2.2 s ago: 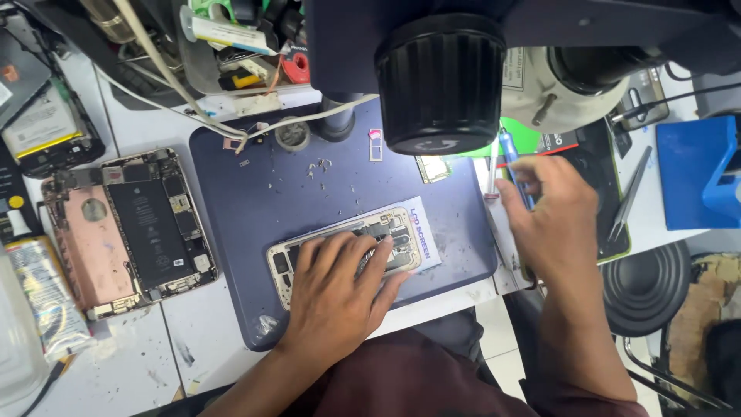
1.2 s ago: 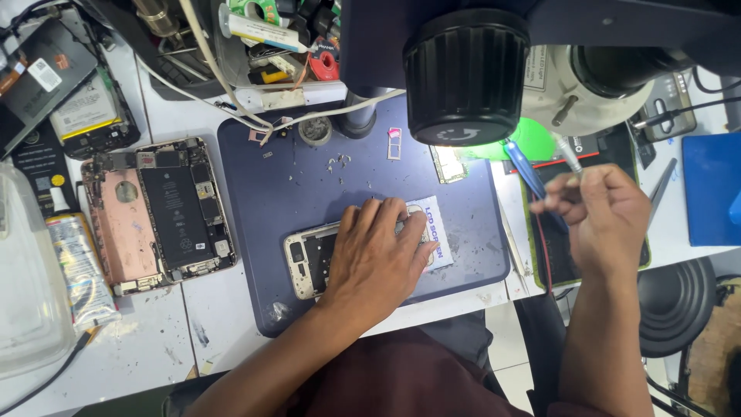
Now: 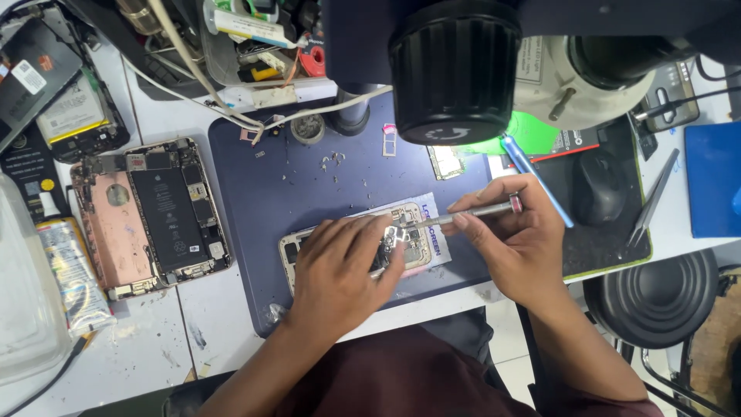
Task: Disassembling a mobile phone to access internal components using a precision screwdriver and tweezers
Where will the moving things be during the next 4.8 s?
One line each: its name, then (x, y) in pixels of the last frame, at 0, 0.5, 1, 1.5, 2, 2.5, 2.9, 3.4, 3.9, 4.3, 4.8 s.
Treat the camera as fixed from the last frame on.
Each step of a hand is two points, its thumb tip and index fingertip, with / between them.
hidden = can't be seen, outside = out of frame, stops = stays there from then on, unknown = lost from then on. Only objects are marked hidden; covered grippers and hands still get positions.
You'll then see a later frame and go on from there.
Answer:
silver precision screwdriver with pink cap: (472, 213) (470, 215) (488, 209) (525, 204) (514, 206) (496, 206) (493, 226) (486, 227) (485, 228) (486, 231) (435, 252)
left hand: (398, 234)/(390, 219) (369, 247)/(364, 239) (385, 259)/(368, 239) (422, 246)/(413, 222) (405, 239)/(411, 239) (428, 263)/(418, 240) (425, 263)/(412, 242) (423, 263)/(412, 243) (424, 263)/(415, 243) (425, 264)/(412, 246) (420, 268)/(413, 249)
right hand: (458, 216)/(485, 203) (455, 217)/(482, 205) (481, 207)/(511, 201) (517, 199)/(545, 195) (503, 203)/(529, 197) (484, 210)/(517, 201) (480, 228)/(514, 223) (471, 230)/(503, 223) (471, 228)/(504, 223) (473, 232)/(505, 228) (430, 270)/(447, 260)

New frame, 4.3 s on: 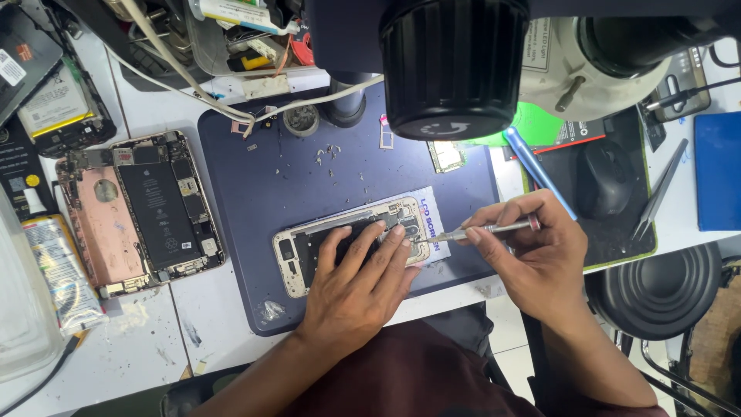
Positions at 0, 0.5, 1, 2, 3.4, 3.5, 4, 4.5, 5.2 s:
silver precision screwdriver with pink cap: (484, 231) (431, 253) (430, 251) (425, 255) (397, 203) (394, 198) (473, 196) (487, 202) (481, 200)
left hand: (421, 264)/(408, 245) (416, 268)/(409, 248) (416, 265)/(407, 249) (411, 267)/(403, 251) (404, 264)/(407, 235) (402, 264)/(407, 235) (405, 265)/(410, 245) (413, 267)/(414, 227) (413, 266)/(415, 226)
right hand: (471, 230)/(504, 227) (426, 272)/(443, 261) (448, 260)/(420, 229) (436, 262)/(414, 225) (377, 211)/(397, 202) (376, 205)/(396, 198) (457, 193)/(490, 189) (472, 197)/(502, 198) (467, 193)/(496, 197)

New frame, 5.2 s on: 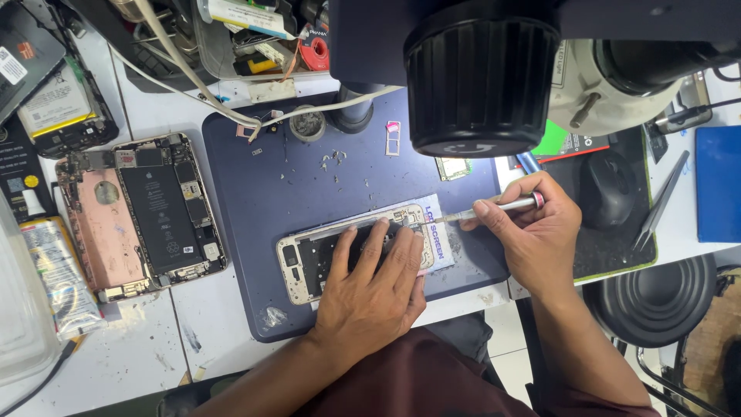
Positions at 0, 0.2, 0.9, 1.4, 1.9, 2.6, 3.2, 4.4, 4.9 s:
silver precision screwdriver with pink cap: (489, 210) (488, 211) (454, 233) (439, 229) (438, 229) (455, 234) (441, 237) (448, 198) (484, 240)
left hand: (419, 275)/(422, 234) (419, 276)/(421, 235) (420, 279)/(421, 238) (419, 278)/(420, 236) (419, 278)/(420, 237) (421, 280)/(421, 239) (421, 280)/(421, 239) (420, 287)/(414, 253) (406, 254)/(402, 252)
right hand: (474, 202)/(503, 207) (476, 202)/(505, 207) (433, 240)/(451, 228) (428, 238)/(431, 206) (439, 231)/(420, 196) (448, 245)/(431, 200) (438, 243)/(425, 202) (429, 202)/(459, 198) (467, 248)/(501, 236)

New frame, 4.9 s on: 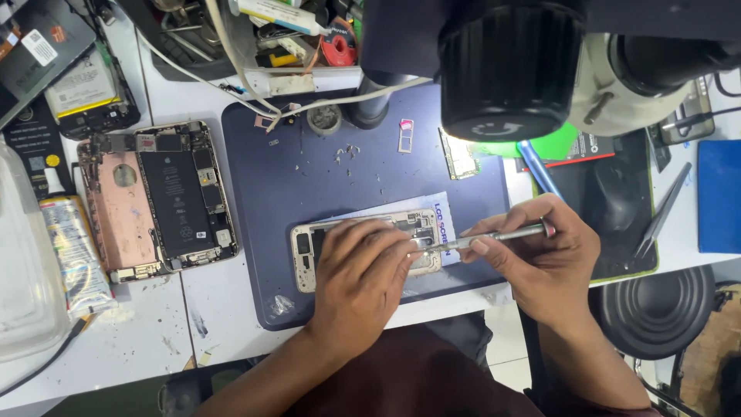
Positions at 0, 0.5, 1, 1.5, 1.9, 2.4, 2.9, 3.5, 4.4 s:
silver precision screwdriver with pink cap: (491, 237) (497, 248) (490, 250) (484, 256) (485, 254) (496, 254) (498, 254) (504, 255) (516, 245)
left hand: (414, 248)/(410, 247) (408, 244)/(409, 243) (408, 242)/(407, 241) (405, 242)/(406, 243) (422, 252)/(405, 234) (425, 275)/(410, 245) (421, 271)/(414, 245) stops
right hand: (474, 244)/(507, 234) (473, 253)/(510, 244) (466, 257)/(504, 250) (461, 266)/(497, 261) (464, 262)/(498, 258) (480, 260)/(510, 261) (483, 260)/(511, 261) (487, 259)/(519, 263) (494, 246)/(525, 245)

